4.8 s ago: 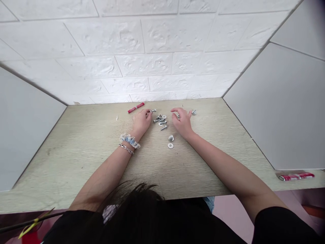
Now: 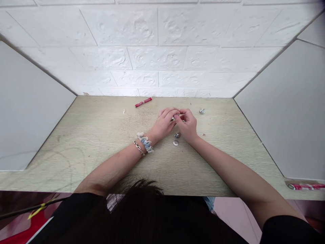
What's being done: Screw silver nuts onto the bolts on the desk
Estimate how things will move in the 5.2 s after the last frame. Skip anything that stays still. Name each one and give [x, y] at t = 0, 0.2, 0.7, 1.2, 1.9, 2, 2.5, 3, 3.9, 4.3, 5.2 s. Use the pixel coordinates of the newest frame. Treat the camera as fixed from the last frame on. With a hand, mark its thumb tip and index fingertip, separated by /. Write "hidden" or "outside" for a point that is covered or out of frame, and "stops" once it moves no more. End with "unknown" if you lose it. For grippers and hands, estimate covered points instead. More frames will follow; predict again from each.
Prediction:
left hand: [176, 119]/[180, 113] [176, 119]/[179, 114] [178, 120]/[177, 110] [177, 122]/[173, 126] [172, 117]/[174, 108] [174, 116]/[175, 109] [174, 113]/[169, 110] [174, 113]/[165, 122] [175, 110]/[167, 113] [174, 109]/[167, 111] [169, 107]/[165, 118]

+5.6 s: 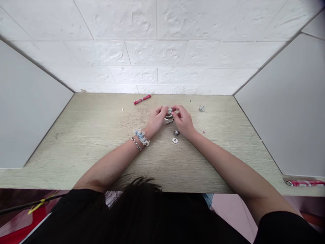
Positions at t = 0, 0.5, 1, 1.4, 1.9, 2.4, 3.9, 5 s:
left hand: [169, 105]/[166, 116] [169, 105]/[166, 116] [168, 105]/[166, 116] [170, 106]/[166, 118] [169, 105]/[167, 116] [170, 105]/[165, 118] [172, 108]/[164, 118] [175, 115]/[176, 110]
right hand: [172, 113]/[171, 109] [173, 110]/[171, 115] [171, 113]/[169, 108] [172, 111]/[170, 114] [173, 112]/[171, 108] [172, 112]/[170, 111] [172, 111]/[172, 115] [171, 118]/[175, 112]

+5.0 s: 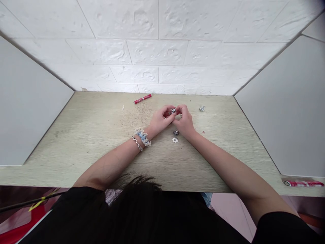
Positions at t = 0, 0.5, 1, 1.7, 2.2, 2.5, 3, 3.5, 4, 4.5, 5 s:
left hand: [175, 114]/[176, 110] [175, 111]/[175, 107] [176, 110]/[174, 113] [176, 113]/[173, 117] [175, 115]/[176, 113] [176, 117]/[177, 114] [173, 109]/[172, 112] [172, 107]/[168, 109] [175, 105]/[167, 117] [171, 104]/[165, 117] [170, 103]/[165, 117]
right hand: [171, 117]/[175, 111] [171, 116]/[171, 109] [172, 116]/[171, 109] [173, 116]/[172, 109] [172, 114]/[174, 107] [171, 115]/[173, 108] [173, 112]/[171, 109] [173, 111]/[172, 111] [172, 111]/[171, 112] [174, 110]/[173, 114] [172, 112]/[171, 113]

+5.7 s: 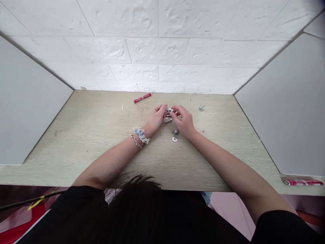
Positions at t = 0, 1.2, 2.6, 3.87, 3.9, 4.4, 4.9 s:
right hand: [171, 113]/[170, 109] [170, 113]/[170, 112] [175, 107]/[173, 117] [172, 114]/[173, 111] [172, 114]/[173, 111] [172, 110]/[172, 116] [174, 112]/[174, 110]

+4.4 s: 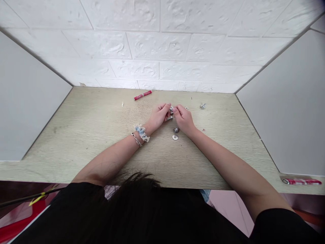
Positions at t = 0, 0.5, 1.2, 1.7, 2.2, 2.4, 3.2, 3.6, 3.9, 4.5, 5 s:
right hand: [173, 108]/[173, 114] [174, 109]/[175, 108] [174, 108]/[177, 118] [172, 112]/[170, 108] [173, 113]/[173, 107] [172, 112]/[171, 109] [173, 112]/[173, 109] [175, 107]/[174, 113] [171, 113]/[170, 109] stops

